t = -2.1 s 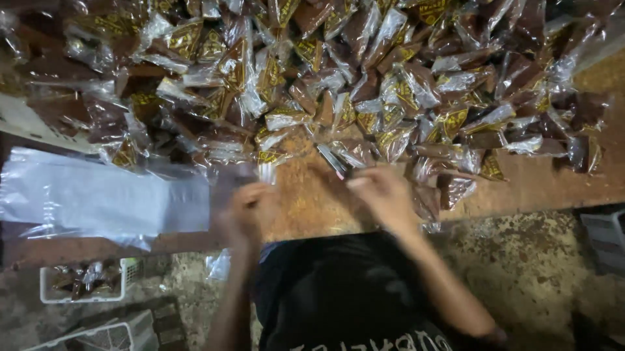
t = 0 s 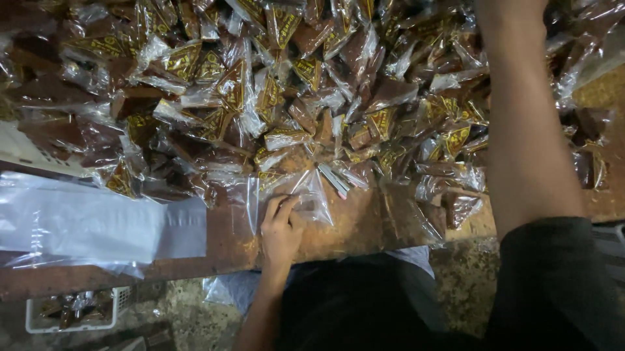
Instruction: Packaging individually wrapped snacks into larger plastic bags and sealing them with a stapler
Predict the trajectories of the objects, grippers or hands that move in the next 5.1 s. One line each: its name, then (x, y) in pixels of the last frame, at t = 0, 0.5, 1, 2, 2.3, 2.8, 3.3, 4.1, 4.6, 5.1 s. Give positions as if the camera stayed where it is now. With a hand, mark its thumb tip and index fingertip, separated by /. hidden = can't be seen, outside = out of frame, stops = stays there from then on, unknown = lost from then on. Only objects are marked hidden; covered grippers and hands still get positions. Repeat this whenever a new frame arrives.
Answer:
clear plastic bag: (278, 200) (279, 201) (103, 279) hidden hidden hidden hidden hidden hidden hidden
clear plastic bag: hidden hidden hidden (156, 227) (212, 238) (276, 234) (275, 235) (268, 227) (263, 221) (263, 221)
wrapped brown triangular snacks: hidden hidden (326, 204) (351, 215) (341, 224) (341, 233) (338, 218) (333, 213) (298, 215) (263, 217)
wrapped brown triangular snack: hidden hidden hidden hidden hidden (360, 137) (360, 137) (360, 137) (355, 132) (351, 128)
wrapped brown triangular snack: hidden hidden hidden hidden hidden (384, 121) (384, 121) (384, 121) (385, 119) (407, 121)
left hand: (290, 210)/(299, 198) (277, 214)/(283, 204) (106, 283)/(109, 274) (204, 219)/(196, 221) (261, 222)/(256, 204) (316, 214)/(314, 211) (312, 229)/(312, 211) (328, 232)/(332, 218) (341, 182)/(338, 158) (337, 129)/(333, 119)

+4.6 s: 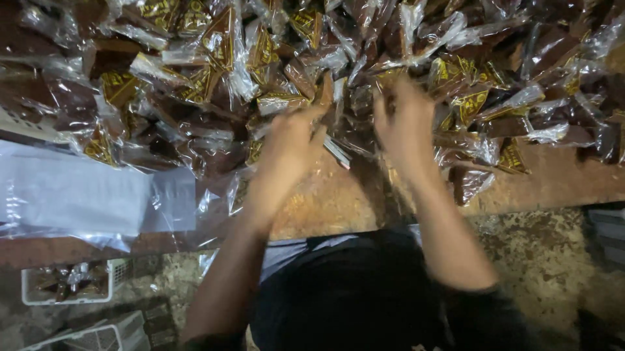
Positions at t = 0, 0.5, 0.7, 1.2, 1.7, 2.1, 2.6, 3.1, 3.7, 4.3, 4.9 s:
clear plastic bag: (229, 200) (229, 200) (229, 200) (229, 200) (228, 205) (259, 194) (271, 197) (258, 207) (227, 203) (263, 198) (264, 198)
wrapped brown triangular snacks: (290, 188) (250, 190) (250, 190) (250, 190) (249, 192) (249, 193) (262, 194) (265, 199) hidden hidden hidden
wrapped brown triangular snack: (357, 99) (352, 95) (356, 101) (395, 163) (364, 194) (358, 197) (364, 199) (364, 199) (364, 197) (335, 138) (307, 177)
wrapped brown triangular snack: (391, 83) (415, 86) (402, 133) (409, 159) (377, 184) (371, 181) (374, 182) (374, 182) (373, 183) (344, 131) (312, 167)
left hand: (339, 155)/(337, 128) (336, 96)/(332, 85) (340, 116)/(336, 101) (395, 195)/(398, 186) (298, 163)/(295, 176) (265, 208)/(233, 174) (263, 205)/(255, 200) (295, 161)/(293, 162) (329, 170)/(323, 165) (288, 175)/(290, 167) (301, 177)/(302, 166)
right hand: (375, 97)/(376, 87) (405, 113)/(422, 87) (408, 130)/(413, 113) (396, 163)/(422, 136) (362, 214)/(367, 176) (352, 206)/(367, 182) (289, 207)/(287, 199) (282, 205)/(275, 190) (358, 212)/(363, 195) (345, 141)/(359, 131) (293, 193)/(300, 155)

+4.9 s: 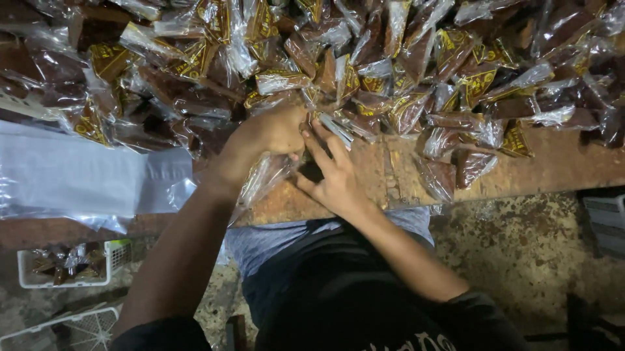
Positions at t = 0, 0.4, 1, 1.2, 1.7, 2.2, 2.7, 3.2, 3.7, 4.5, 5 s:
clear plastic bag: (264, 175) (228, 176) (239, 175) (244, 169) (260, 165) (232, 173) (280, 160) (281, 162) (286, 159) (281, 153) (281, 153)
wrapped brown triangular snack: (308, 156) (287, 173) (266, 157) (280, 146) hidden hidden hidden hidden hidden hidden hidden
wrapped brown triangular snack: (312, 146) (298, 173) (279, 156) (290, 148) hidden hidden hidden hidden hidden hidden hidden
wrapped brown triangular snack: (281, 83) (281, 83) (281, 83) (281, 83) (281, 83) (281, 83) (281, 83) (281, 83) (281, 83) (293, 71) (310, 81)
wrapped brown triangular snack: hidden hidden hidden hidden hidden hidden hidden hidden hidden (367, 71) (378, 88)
left hand: (301, 156)/(302, 145) (320, 134)/(330, 109) (263, 133)/(253, 135) (268, 119)/(268, 118) (310, 113)/(308, 117) (343, 101)/(339, 109) (275, 178)/(252, 154) (281, 173)/(259, 145) (301, 182)/(273, 141) (340, 75)/(324, 94) (333, 69)/(320, 64)
right hand: (293, 173)/(301, 133) (283, 188)/(282, 148) (266, 175)/(275, 135) (264, 163)/(282, 120) (278, 154)/(283, 144) (304, 161)/(303, 149) (305, 180)/(301, 170) (302, 179)/(313, 189) (308, 167)/(305, 177) (360, 86)/(358, 82) (379, 92)/(391, 57)

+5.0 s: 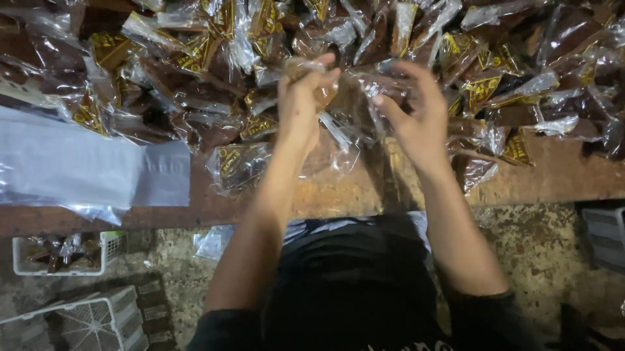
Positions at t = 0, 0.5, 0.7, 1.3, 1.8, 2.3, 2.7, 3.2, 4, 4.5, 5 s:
clear plastic bag: (262, 164) (262, 164) (262, 164) (262, 164) (262, 164) (262, 164) (246, 166) (246, 167) (237, 161) (262, 167) (258, 166)
wrapped brown triangular snack: (311, 83) (380, 148) (387, 157) (379, 147) (369, 144) (379, 160) (387, 172) hidden hidden hidden hidden
wrapped brown triangular snack: (379, 93) (399, 148) (406, 152) (422, 68) hidden hidden hidden hidden hidden hidden hidden
wrapped brown triangular snack: hidden hidden hidden (446, 73) (398, 124) (395, 143) (393, 156) hidden hidden hidden hidden
left hand: (334, 72)/(322, 66) (374, 147)/(402, 184) (396, 155)/(385, 159) (381, 136)/(381, 131) (336, 125)/(358, 120) (415, 133)/(409, 121) (320, 155)/(320, 157) (324, 183)/(336, 159) (352, 132)/(368, 104) (294, 183)/(300, 138) (288, 169)/(285, 134)
right hand: (379, 96)/(393, 62) (371, 177)/(398, 137) (378, 194)/(402, 158) (402, 65)/(414, 52) (403, 119)/(415, 84) (384, 178)/(378, 168) (388, 186)/(429, 160) (326, 176)/(328, 176) (317, 154)/(315, 160) (301, 172)/(287, 165) (378, 109)/(379, 96)

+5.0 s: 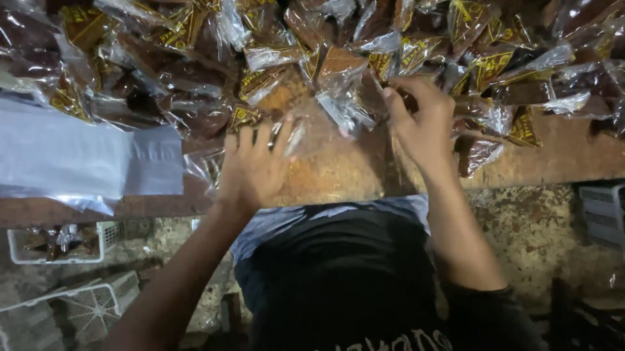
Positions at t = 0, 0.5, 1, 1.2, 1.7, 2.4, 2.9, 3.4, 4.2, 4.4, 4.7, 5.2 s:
clear plastic bag: (259, 151) (268, 145) (270, 150) (270, 150) (270, 150) (271, 158) (266, 160) (260, 159) (273, 157) (262, 157) stops
wrapped brown triangular snack: hidden (387, 85) (397, 85) (393, 108) (397, 126) (392, 112) (322, 119) (320, 163) hidden hidden hidden hidden
wrapped brown triangular snack: (273, 57) (273, 57) (278, 46) (310, 46) (378, 104) (376, 116) (318, 113) (303, 159) hidden hidden hidden hidden
wrapped brown triangular snack: hidden hidden hidden hidden hidden hidden (347, 69) (347, 69) (347, 69) (347, 69) (353, 65) (392, 88)
wrapped brown triangular snack: hidden hidden hidden hidden (493, 73) (493, 73) (493, 73) (493, 73) (504, 69) (506, 68) (508, 75) (419, 93)
left hand: (290, 154)/(287, 117) (287, 153)/(259, 105) (300, 58)/(278, 55) (304, 49)/(298, 39) (366, 110)/(378, 82) (293, 123)/(297, 119) (307, 141)/(308, 137) (327, 140)/(338, 132) (316, 174)/(312, 121) (322, 88)/(327, 73) (347, 84)/(352, 51) (389, 101)/(392, 101)
right hand: (385, 90)/(387, 76) (391, 106)/(386, 73) (410, 92)/(416, 59) (401, 112)/(400, 85) (381, 142)/(398, 111) (405, 118)/(410, 96) (321, 136)/(323, 109) (296, 189)/(312, 171) (464, 50)/(453, 45) (485, 56)/(507, 45) (483, 75)/(502, 64) (412, 117)/(416, 95)

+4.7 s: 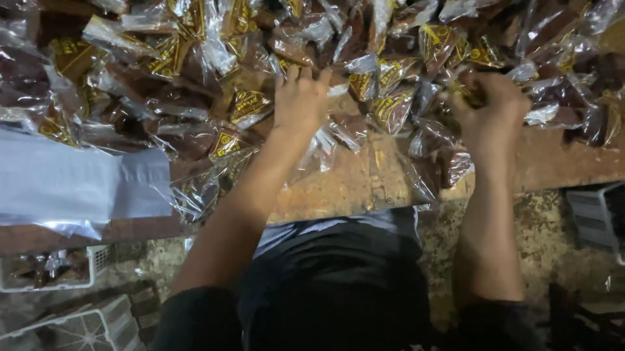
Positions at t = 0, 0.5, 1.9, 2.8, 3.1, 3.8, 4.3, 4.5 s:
clear plastic bag: (234, 175) (234, 175) (254, 181) (246, 183) (273, 178) (283, 197) (291, 181) (311, 177)
wrapped brown triangular snack: (327, 83) (362, 105) hidden hidden hidden hidden hidden hidden
wrapped brown triangular snack: (467, 90) (383, 110) hidden hidden hidden hidden hidden hidden
left hand: (322, 102)/(326, 70) (359, 118)/(363, 117) (313, 166)/(310, 162) (290, 166)/(304, 132) (307, 204)/(271, 156) (309, 190)/(293, 165) (298, 185)/(276, 154) (300, 184)/(284, 158)
right hand: (447, 90)/(463, 79) (381, 132)/(384, 111) (308, 163)/(309, 169) (328, 186)/(350, 193) (293, 182)/(316, 187) (329, 177)/(355, 162) (341, 205)/(311, 125) (321, 171)/(309, 143)

